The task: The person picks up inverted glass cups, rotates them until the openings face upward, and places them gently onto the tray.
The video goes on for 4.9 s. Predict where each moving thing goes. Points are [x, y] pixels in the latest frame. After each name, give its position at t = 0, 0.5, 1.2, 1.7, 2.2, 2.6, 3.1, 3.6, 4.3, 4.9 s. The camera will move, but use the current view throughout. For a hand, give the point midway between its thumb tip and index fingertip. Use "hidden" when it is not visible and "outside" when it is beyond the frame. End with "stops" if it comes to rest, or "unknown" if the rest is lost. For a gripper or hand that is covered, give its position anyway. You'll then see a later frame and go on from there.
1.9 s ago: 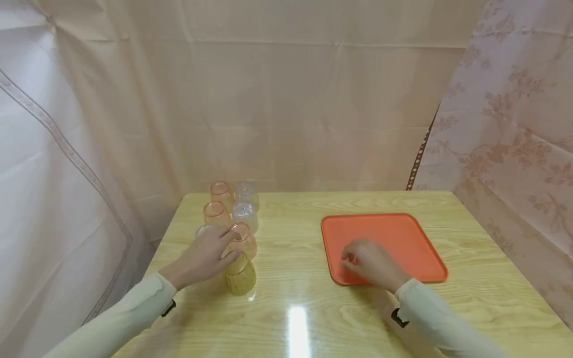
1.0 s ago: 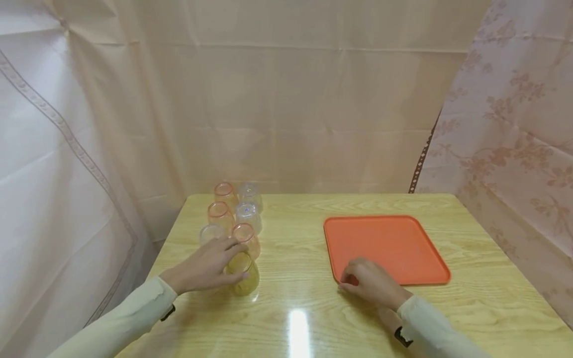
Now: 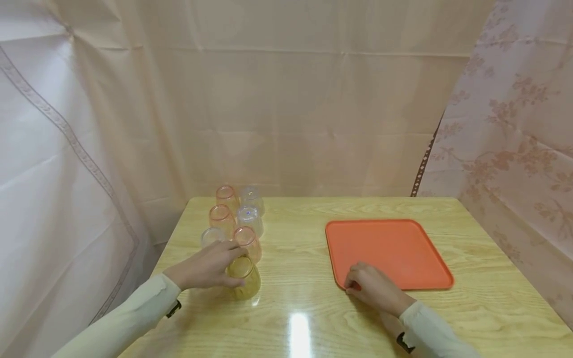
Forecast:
yellow glass cup: [244, 277] [247, 280] [259, 273] [268, 271] [276, 270] [282, 268] [288, 266] [294, 265] [302, 261] [309, 261]
left hand: [247, 270] [250, 272] [260, 267] [268, 262] [275, 261] [279, 261] [286, 259] [290, 258] [296, 254] [303, 256]
right hand: [346, 291] [347, 292] [346, 292] [346, 292] [345, 292] [345, 293] [345, 293] [346, 292] [333, 272] [330, 269]

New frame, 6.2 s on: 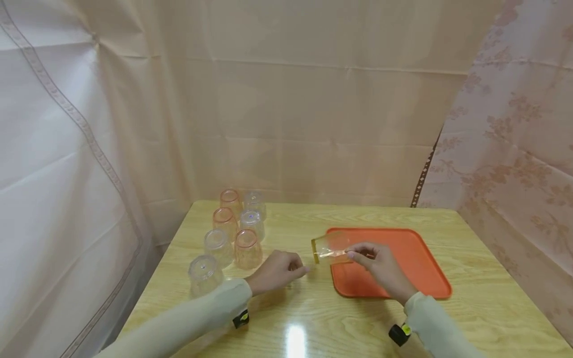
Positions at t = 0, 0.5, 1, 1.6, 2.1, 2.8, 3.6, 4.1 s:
yellow glass cup: [332, 248] [341, 243] [351, 238] [363, 236] [376, 232] [392, 231] [410, 234] [414, 235]
left hand: [307, 272] [318, 280] [326, 282] [331, 285] stops
right hand: [346, 252] [355, 248] [363, 245] [374, 242] [384, 237] [399, 235] [415, 238] [417, 238]

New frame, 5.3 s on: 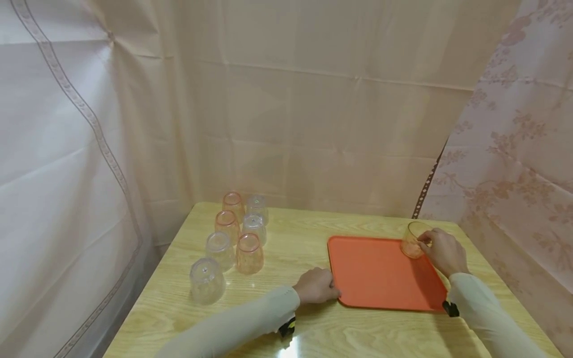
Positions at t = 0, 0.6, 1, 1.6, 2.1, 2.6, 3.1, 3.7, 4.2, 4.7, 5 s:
left hand: [334, 295] [334, 295] [334, 295] [334, 294] [334, 295] [334, 294] [335, 295] [326, 286] [300, 269] [262, 265] [244, 266]
right hand: [418, 244] [418, 242] [408, 248] [379, 265] [360, 281] [347, 296] [343, 304] stops

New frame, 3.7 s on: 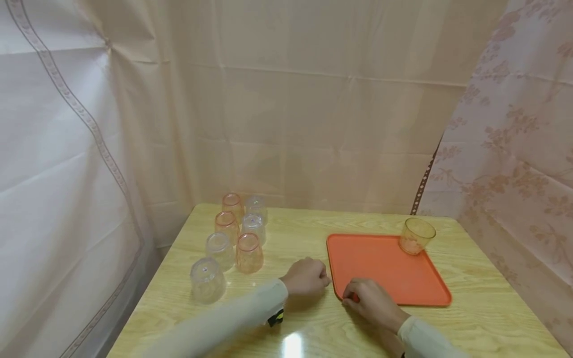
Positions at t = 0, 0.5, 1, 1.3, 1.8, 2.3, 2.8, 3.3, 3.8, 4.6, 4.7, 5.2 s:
clear glass cup: [208, 280] [208, 280] [208, 280] [208, 280] [208, 280] [208, 280] [209, 283] [210, 282] [217, 285] [233, 285] [235, 285] [244, 285]
left hand: [325, 283] [299, 266] [261, 263] [244, 264] [225, 269] [218, 269] [214, 271] [214, 275] [220, 274] [235, 273] [237, 274] [245, 273]

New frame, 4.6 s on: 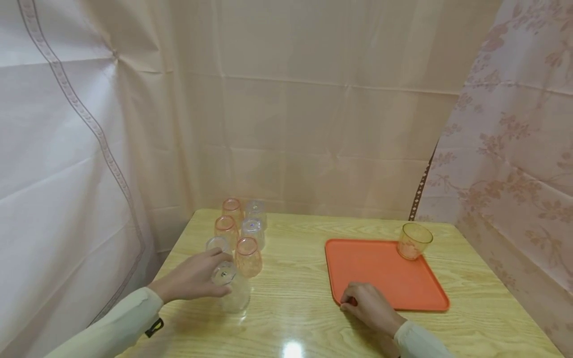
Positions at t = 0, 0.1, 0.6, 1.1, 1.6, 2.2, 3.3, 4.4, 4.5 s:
clear glass cup: [231, 286] [233, 287] [242, 287] [251, 286] [262, 285] [273, 282] [296, 278] [310, 277] [311, 277]
left hand: [234, 276] [235, 277] [243, 276] [255, 274] [264, 276] [274, 273] [295, 270] [310, 270] [311, 270]
right hand: [340, 307] [340, 307] [341, 307] [341, 308] [341, 308] [341, 307] [342, 309] [338, 280] [338, 280]

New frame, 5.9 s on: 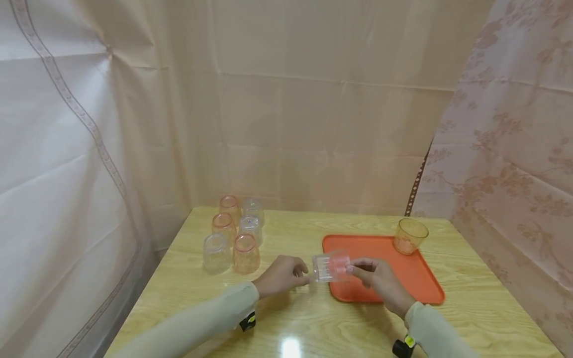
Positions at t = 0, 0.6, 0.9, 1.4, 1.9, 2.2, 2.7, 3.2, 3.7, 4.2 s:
clear glass cup: [332, 266] [342, 260] [349, 258] [356, 256] [367, 255] [375, 254] [387, 255] [400, 256] [408, 256] [417, 260]
left hand: [310, 279] [317, 285] [323, 288] [326, 290] stops
right hand: [347, 266] [356, 259] [363, 258] [369, 258] [379, 256] [386, 256] [396, 257] [410, 257] [417, 257] [423, 261]

